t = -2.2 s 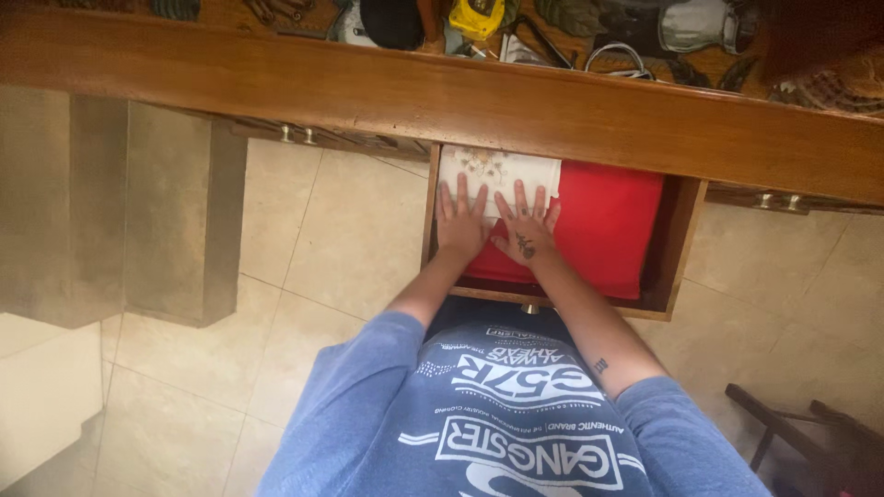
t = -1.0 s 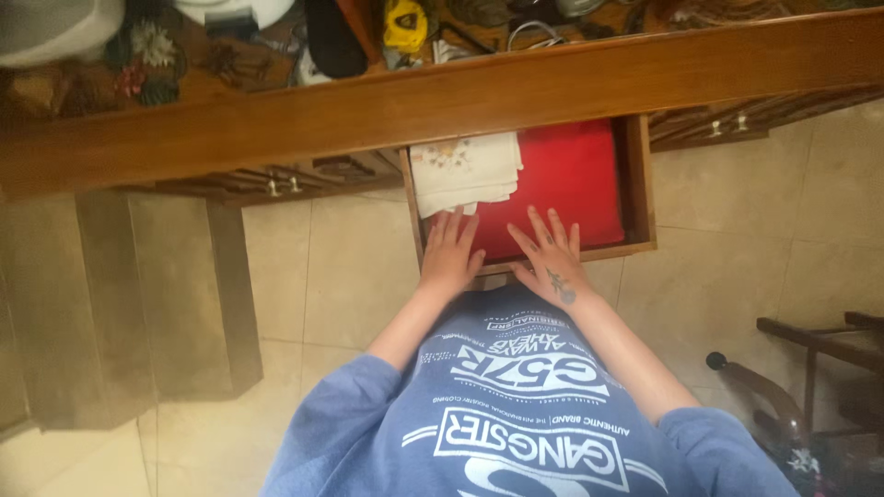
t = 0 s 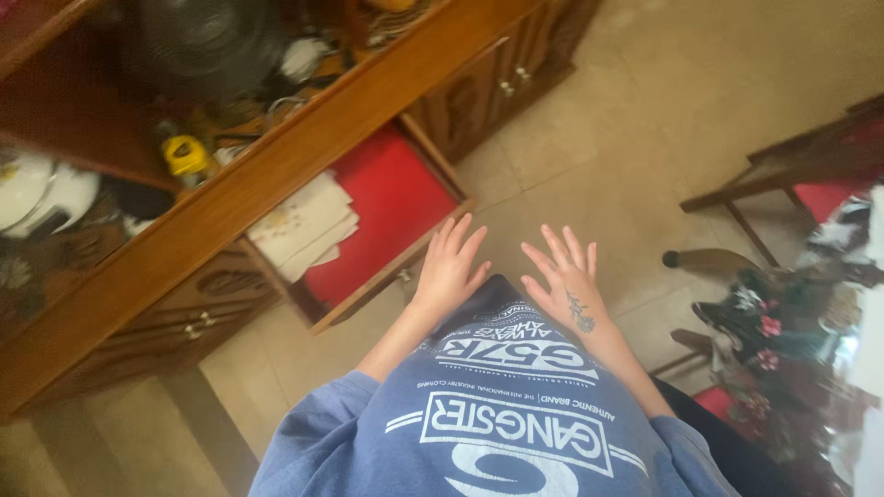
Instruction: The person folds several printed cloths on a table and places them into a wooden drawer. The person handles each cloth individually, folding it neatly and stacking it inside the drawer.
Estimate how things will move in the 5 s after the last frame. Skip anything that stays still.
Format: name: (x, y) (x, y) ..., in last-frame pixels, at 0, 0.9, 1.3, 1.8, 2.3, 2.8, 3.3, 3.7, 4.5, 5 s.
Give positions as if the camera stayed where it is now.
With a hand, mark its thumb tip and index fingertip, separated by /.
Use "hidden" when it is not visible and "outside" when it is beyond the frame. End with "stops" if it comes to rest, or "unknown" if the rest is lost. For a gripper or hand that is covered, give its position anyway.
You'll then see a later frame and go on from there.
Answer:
cream cloth with yellow print and 'Deus' lettering: (863, 221) (863, 221) (863, 221) (863, 221) (863, 221) (863, 221) (863, 221) (863, 221) outside outside
left hand: (486, 266)/(482, 228) (666, 291)/(689, 262) (741, 259)/(770, 236) (790, 229)/(822, 214) (833, 233)/(862, 221) outside outside outside outside outside
right hand: (525, 282)/(525, 247) (690, 330)/(712, 307) (739, 307)/(773, 291) (792, 276)/(840, 268) (850, 282)/outside outside outside outside outside outside

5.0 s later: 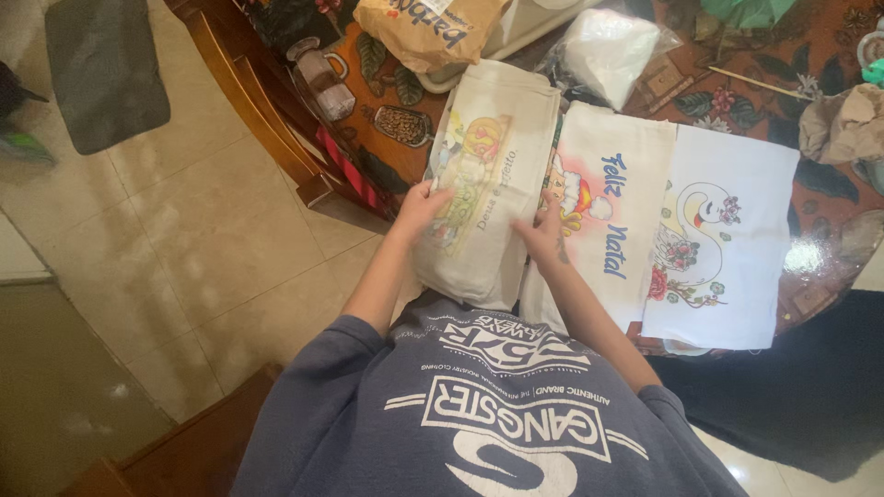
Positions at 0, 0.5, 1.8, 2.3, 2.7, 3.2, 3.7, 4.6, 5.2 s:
cream cloth with yellow print and 'Deus' lettering: (486, 184) (482, 191) (506, 203) (509, 198) (510, 204) (498, 217) (479, 242) (476, 282) (447, 340)
left hand: (450, 192)/(453, 192) (450, 188)/(455, 172) (463, 208)/(468, 182) (460, 204)/(447, 189) (448, 211)/(450, 183) (447, 211)/(427, 150) (425, 225)/(413, 169) (435, 297)/(402, 244) (412, 387)/(368, 352)
right hand: (515, 223)/(543, 190) (524, 203)/(521, 195) (539, 213)/(539, 187) (537, 211)/(554, 191) (547, 218)/(550, 191) (532, 223)/(568, 169) (511, 261)/(550, 198) (512, 304)/(524, 236) (489, 355)/(467, 291)

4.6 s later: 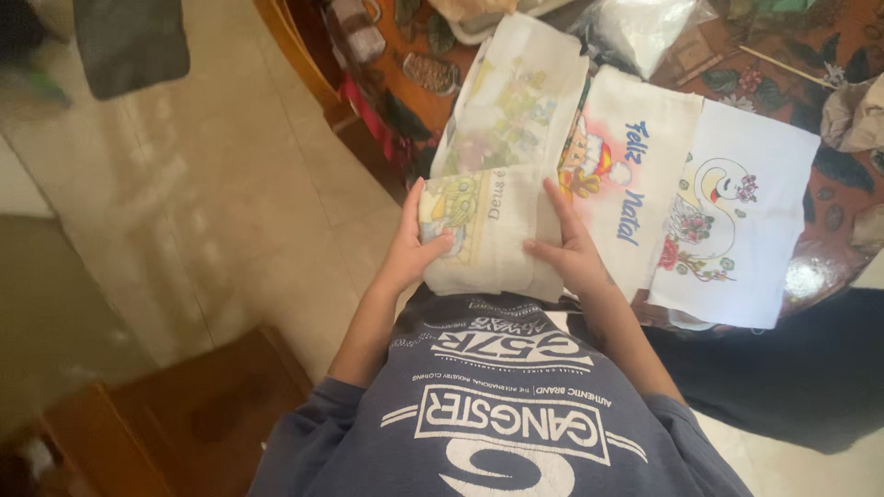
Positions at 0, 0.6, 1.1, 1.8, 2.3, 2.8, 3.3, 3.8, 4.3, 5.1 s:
cream cloth with yellow print and 'Deus' lettering: (490, 231) (457, 295) (388, 377) outside outside outside outside outside outside outside
left hand: (450, 235)/(422, 180) (419, 321)/(377, 285) (368, 414)/(332, 389) outside outside outside outside outside outside outside
right hand: (526, 249)/(545, 181) (499, 296)/(483, 231) (433, 357)/(390, 307) outside outside outside outside outside outside outside

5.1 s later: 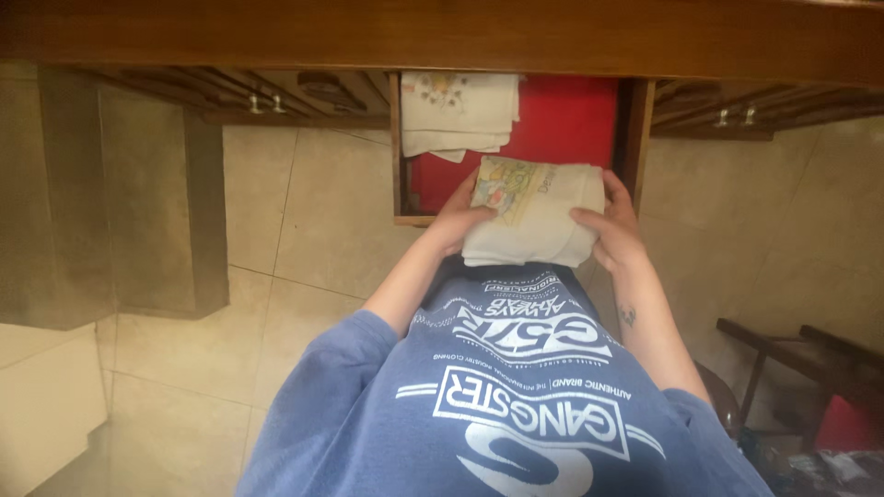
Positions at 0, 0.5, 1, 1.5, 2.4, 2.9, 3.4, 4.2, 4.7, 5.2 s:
cream cloth with yellow print and 'Deus' lettering: (533, 213) (560, 173) (567, 139) (563, 122) (562, 114) stops
left hand: (494, 213)/(488, 164) (517, 172)/(500, 130) (529, 141)/(538, 110) (530, 133)/(531, 99) (546, 141)/(537, 101) (535, 149)/(539, 113) (523, 149)/(523, 110) (509, 151)/(499, 112) (501, 201)/(494, 162) (495, 239)/(490, 199)
right hand: (576, 212)/(599, 173) (593, 179)/(595, 154) (592, 147)/(597, 122) (585, 133)/(598, 107) (563, 142)/(584, 99) (543, 165)/(553, 120) (537, 167)/(547, 123) (527, 176)/(536, 132) (538, 205)/(553, 161) (545, 257)/(561, 216)

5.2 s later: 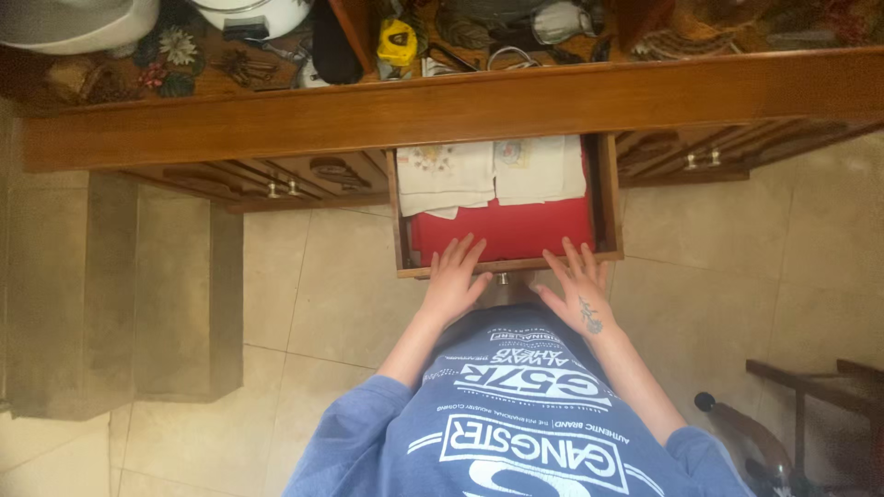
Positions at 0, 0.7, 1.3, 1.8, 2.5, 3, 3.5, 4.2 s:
left hand: (488, 277)/(480, 241) (540, 312)/(540, 274) (683, 414)/(711, 383) (771, 453)/(815, 436) (876, 457)/outside outside outside outside
right hand: (538, 291)/(547, 251) (609, 340)/(627, 304) (716, 459)/(748, 437) outside outside outside outside outside

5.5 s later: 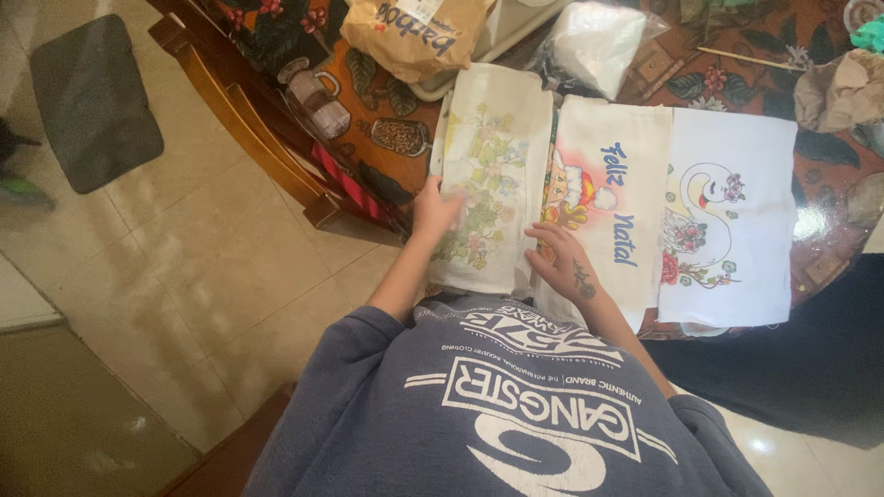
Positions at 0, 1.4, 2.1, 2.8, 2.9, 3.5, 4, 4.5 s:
white cloth with pale green and pink print: (489, 179) (498, 219) (523, 223) (550, 235) (553, 242) (565, 303) (544, 310) (502, 349)
left hand: (460, 195)/(443, 182) (466, 195)/(474, 178) (481, 222)/(484, 194) (512, 245)/(500, 234) (514, 254)/(502, 245) (522, 318)/(484, 267) (515, 322)/(516, 300) (468, 360)/(477, 339)
right hand: (529, 256)/(529, 233) (541, 219)/(555, 171) (563, 219)/(568, 176) (585, 233)/(594, 208) (589, 240)/(597, 217) (593, 283)/(586, 266) (576, 294)/(568, 266) (547, 360)/(525, 330)

